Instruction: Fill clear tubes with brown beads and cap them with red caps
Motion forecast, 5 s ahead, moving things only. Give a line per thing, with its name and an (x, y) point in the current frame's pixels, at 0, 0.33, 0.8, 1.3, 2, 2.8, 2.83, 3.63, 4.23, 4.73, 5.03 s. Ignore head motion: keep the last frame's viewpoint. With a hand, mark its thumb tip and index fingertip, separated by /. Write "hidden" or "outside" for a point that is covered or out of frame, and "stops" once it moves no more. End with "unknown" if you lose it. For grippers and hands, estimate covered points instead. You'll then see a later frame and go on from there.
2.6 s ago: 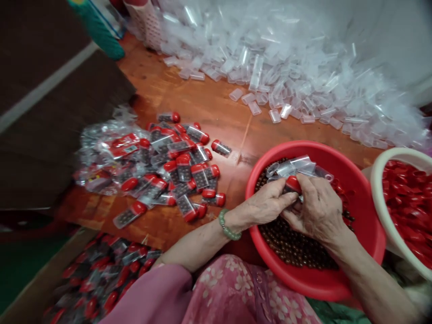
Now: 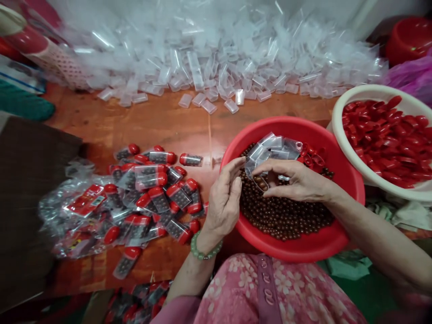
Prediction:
clear plastic tube: (262, 183) (265, 176) (264, 180) (269, 174) (266, 175) (256, 173) (255, 173) (278, 177) (268, 173) (271, 173) (271, 175)
red cap: hidden hidden hidden hidden hidden (301, 164) (301, 164) (297, 159) (283, 170) (281, 168) (281, 167)
left hand: (241, 179)/(246, 160) (248, 180)/(253, 160) (276, 190)/(278, 171) (269, 185)/(270, 164) (271, 182)/(273, 170) (272, 177)/(265, 171) (272, 177)/(266, 171) (288, 185)/(290, 183) (276, 178)/(280, 179) (280, 182)/(282, 182) (277, 183)/(276, 187)
right hand: (264, 194)/(252, 176) (266, 190)/(255, 172) (272, 191)/(258, 169) (276, 182)/(262, 159) (281, 180)/(289, 174) (303, 177)/(304, 179) (303, 177)/(304, 180) (319, 146)/(321, 136) (286, 177)/(276, 163) unknown

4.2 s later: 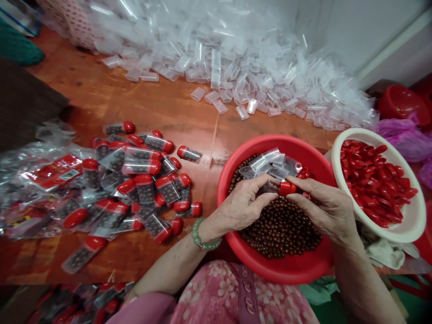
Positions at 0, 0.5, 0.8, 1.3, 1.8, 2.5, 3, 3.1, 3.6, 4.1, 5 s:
clear plastic tube: (271, 187) (275, 189) (275, 190) (272, 189) (277, 190) (280, 192) (275, 190) (275, 191) (267, 185) (265, 185) (171, 181)
red cap: (288, 188) (289, 186) (290, 185) (283, 185) (287, 185) (294, 183) (285, 184) (283, 184) (276, 177) (271, 176) (189, 173)
left hand: (279, 194)/(282, 196) (282, 199)/(282, 200) (279, 199)/(276, 202) (275, 196)/(271, 199) (276, 197)/(275, 200) (279, 201)/(275, 205) (276, 199)/(268, 202) (276, 198)/(268, 202) (274, 190)/(275, 193) (283, 191)/(275, 194) (190, 191)/(193, 181)

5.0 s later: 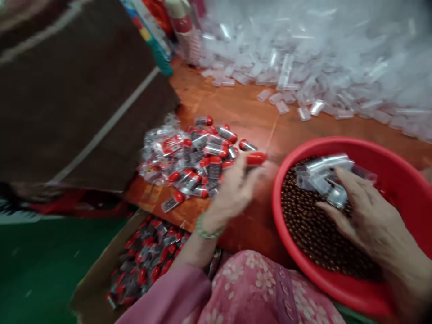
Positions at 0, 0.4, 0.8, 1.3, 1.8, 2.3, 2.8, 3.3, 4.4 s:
clear plastic tube: (242, 162) (220, 148) (224, 149) stops
red cap: (255, 159) (228, 152) (231, 155) stops
clear plastic tube: hidden hidden (325, 182) (341, 181) (387, 200) (330, 212) (317, 215) (303, 219) (342, 203)
left hand: (262, 170)/(264, 164) (233, 155)/(228, 137) (314, 175)/(326, 167) (329, 192)/(328, 188) (329, 190)/(320, 194) (333, 175)/(334, 169) (331, 175)/(331, 174) (331, 172)/(336, 169) (348, 219)/(355, 189)
right hand: (321, 204)/(337, 171) (344, 188)/(338, 181) (323, 187)/(320, 172) (342, 183)/(342, 177) (382, 198)/(380, 192) (338, 218)/(326, 203) (321, 225)/(318, 229) (306, 228)/(295, 213) (346, 218)/(331, 201)

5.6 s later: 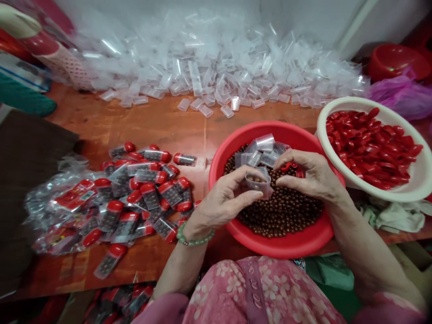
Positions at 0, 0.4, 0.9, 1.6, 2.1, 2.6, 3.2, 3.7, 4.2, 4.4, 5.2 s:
clear plastic tube: (258, 183) (253, 178) (256, 170) (261, 189) (272, 206) (256, 180) (255, 182) (251, 179) (252, 183) (250, 182) (248, 185)
red cap: hidden hidden (300, 163) (280, 185) (286, 180) (290, 168) (255, 171) (253, 169) (257, 175) (254, 174) (250, 175)
left hand: (266, 190)/(266, 181) (265, 183)/(266, 179) (265, 177)/(264, 164) (270, 200)/(275, 195) (276, 212)/(282, 212) (265, 192)/(269, 187) (265, 189)/(273, 180) (261, 184)/(261, 186) (264, 187)/(264, 191) stops
right hand: (274, 177)/(279, 171) (311, 158)/(310, 161) (300, 175)/(301, 168) (280, 193)/(279, 184) (280, 187)/(282, 174) (281, 174)/(290, 165) (254, 175)/(259, 169) (255, 173)/(254, 166) (253, 191)/(245, 172) (247, 197)/(245, 163) (248, 196)/(238, 166)

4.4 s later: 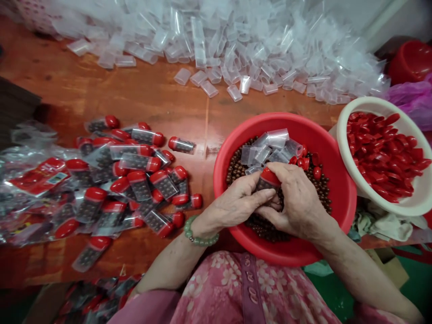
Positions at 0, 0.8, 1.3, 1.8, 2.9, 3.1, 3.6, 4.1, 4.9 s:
clear plastic tube: (265, 186) (264, 190) (266, 186) (263, 185) (262, 185) (256, 191) (89, 169) (106, 173) (129, 179)
red cap: (271, 177) (261, 182) (266, 180) (261, 177) (244, 188) hidden hidden hidden (113, 173)
left hand: (283, 192)/(278, 193) (287, 198)/(279, 198) (277, 194)/(284, 186) (283, 188)/(277, 192) (273, 167)/(281, 177) (262, 166)/(274, 173) (118, 171)/(115, 175) (149, 156)/(159, 151) (245, 188)/(252, 183)
right hand: (257, 201)/(264, 164) (259, 200)/(256, 168) (274, 185)/(265, 174) (251, 210)/(260, 163) (255, 194)/(257, 161) (250, 211)/(257, 161) (285, 176)/(283, 171) (280, 179)/(264, 176) (252, 228)/(254, 209)

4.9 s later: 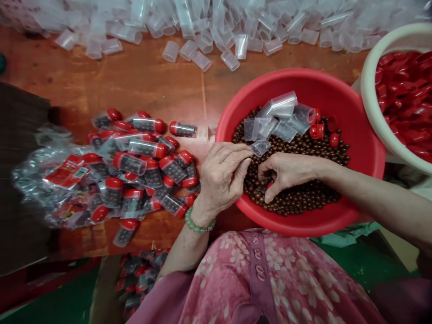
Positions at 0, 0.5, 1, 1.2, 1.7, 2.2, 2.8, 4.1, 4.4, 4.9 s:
clear plastic tube: (267, 183) (265, 187) (266, 173) (269, 172) (262, 163) (266, 167) (251, 150) (249, 154) (249, 156) (247, 151)
red cap: hidden hidden (289, 179) (289, 179) (289, 179) (289, 179) (274, 178) (260, 147) (259, 149) (254, 142)
left hand: (247, 162)/(256, 157) (275, 196)/(276, 189) (275, 186)/(276, 179) (277, 182)/(276, 173) (268, 172)/(270, 163) (270, 175)/(269, 168) (267, 166)/(261, 145) (264, 157)/(264, 160) (264, 157)/(268, 155) (261, 152)/(265, 146)
right hand: (261, 204)/(263, 186) (278, 201)/(271, 188) (282, 171)/(268, 165) (284, 171)/(267, 165) (283, 170)/(264, 160) (274, 180)/(271, 176) (283, 178)/(278, 176) (288, 158)/(260, 135) (285, 162)/(255, 139) (266, 150)/(254, 151)

